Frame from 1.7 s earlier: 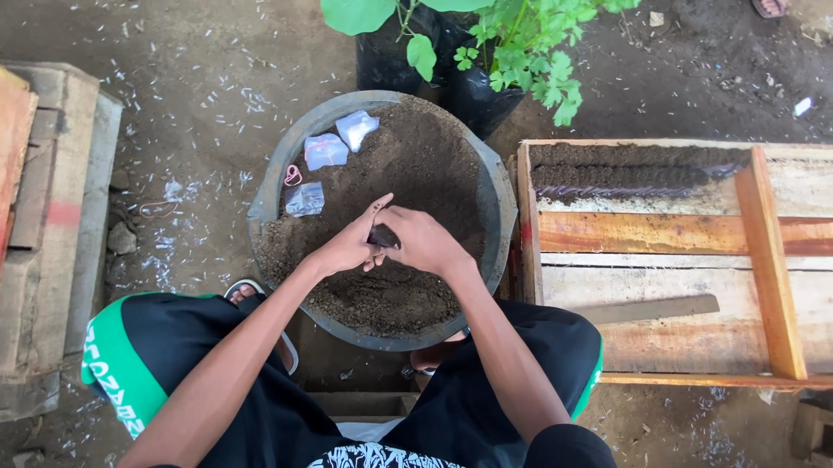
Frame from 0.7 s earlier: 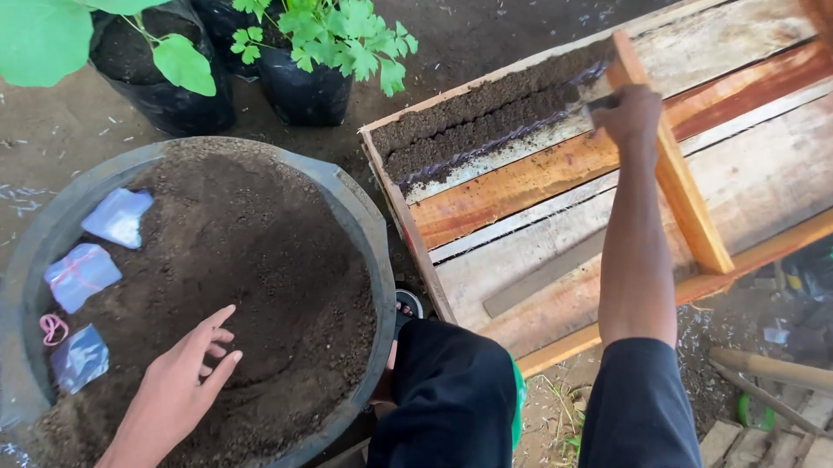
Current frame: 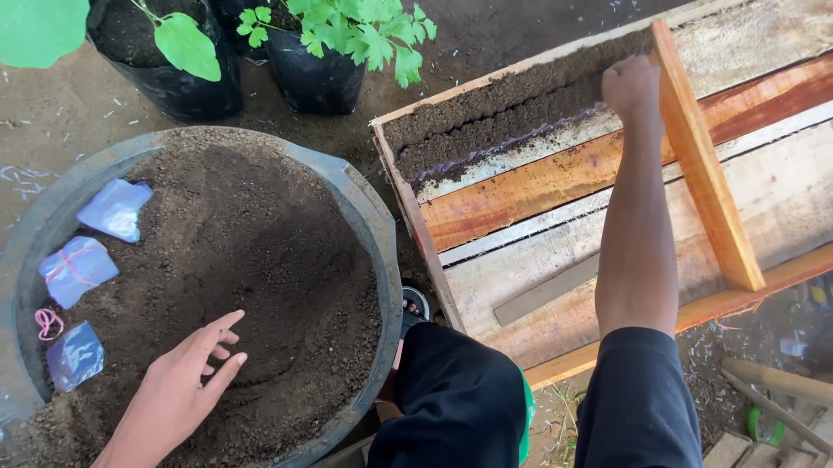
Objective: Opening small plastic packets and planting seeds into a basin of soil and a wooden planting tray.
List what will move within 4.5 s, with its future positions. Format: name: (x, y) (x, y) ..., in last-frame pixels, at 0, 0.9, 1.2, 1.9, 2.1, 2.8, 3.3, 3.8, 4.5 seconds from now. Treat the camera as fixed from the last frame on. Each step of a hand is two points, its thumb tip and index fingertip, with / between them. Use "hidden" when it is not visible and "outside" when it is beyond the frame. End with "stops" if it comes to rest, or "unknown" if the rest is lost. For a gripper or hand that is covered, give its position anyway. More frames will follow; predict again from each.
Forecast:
small clear plastic seedling bag: (74, 356) (53, 362) (81, 386) (154, 361) (158, 350) (149, 361) (146, 356) (162, 377) (147, 378)
left hand: (238, 362)/(240, 312) (187, 419)/(200, 391) (95, 404)/(54, 365) (157, 363)/(167, 368) (169, 357)/(179, 372) (144, 355)/(167, 368) (146, 351)/(167, 377) (158, 369)/(167, 375) (130, 350)/(148, 350)
right hand: (622, 87)/(621, 93) (78, 351)/(52, 358) (114, 379)/(100, 379) (149, 364)/(144, 363) (155, 349)/(159, 374) (120, 387)/(169, 390) (141, 366)/(168, 376) (145, 379)/(163, 384) (144, 397)/(148, 398)

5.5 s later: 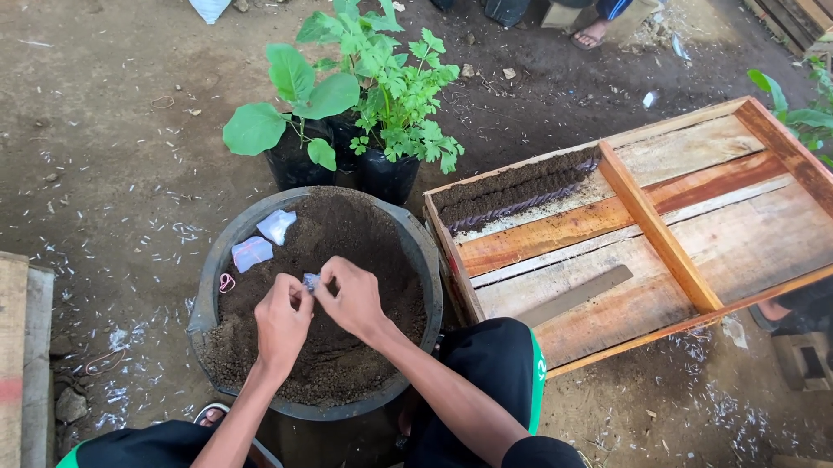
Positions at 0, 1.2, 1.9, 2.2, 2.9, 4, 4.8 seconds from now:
small clear plastic seedling bag: (311, 282) (308, 297) (302, 301) (302, 300) (321, 298) (301, 299) (311, 307)
left hand: (302, 290)/(298, 296) (302, 296)/(303, 301) (306, 295)/(313, 296) (303, 296)/(310, 295) (331, 312)/(335, 308) (309, 307)/(311, 295) (327, 322)/(316, 320)
right hand: (324, 286)/(327, 284) (326, 342)/(324, 327) (325, 307)/(314, 293) (315, 309)/(315, 306) (308, 307)/(312, 301) (324, 337)/(322, 318) (323, 307)/(311, 295)

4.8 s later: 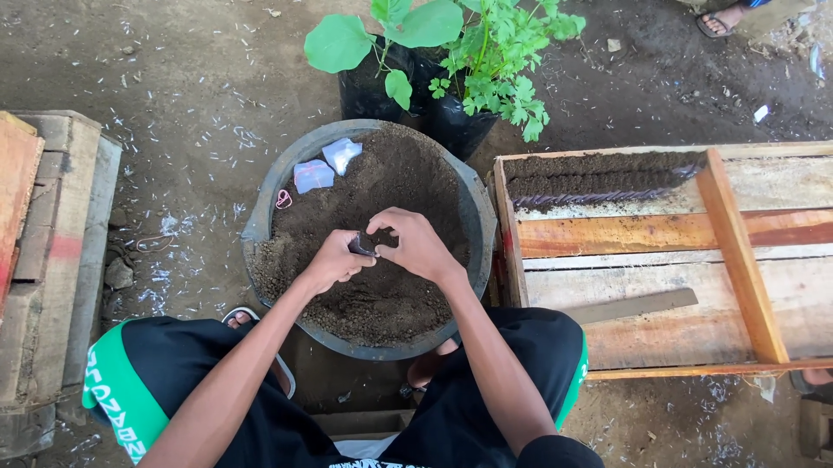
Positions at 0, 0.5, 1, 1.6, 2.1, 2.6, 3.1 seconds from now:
small clear plastic seedling bag: (363, 244) (359, 241) (357, 242) (356, 235) (348, 230) (357, 239) (375, 249)
left hand: (375, 263)/(365, 258) (366, 255)/(357, 255) (367, 250)/(357, 254) (368, 247)/(363, 246) (358, 241)/(359, 234) (366, 254)/(367, 249) (373, 260)/(378, 239)
right hand: (380, 248)/(371, 234) (361, 258)/(365, 241) (362, 251)/(363, 245) (372, 222)/(376, 225) (369, 280)/(367, 263) (367, 243)/(360, 221) (375, 265)/(371, 242)

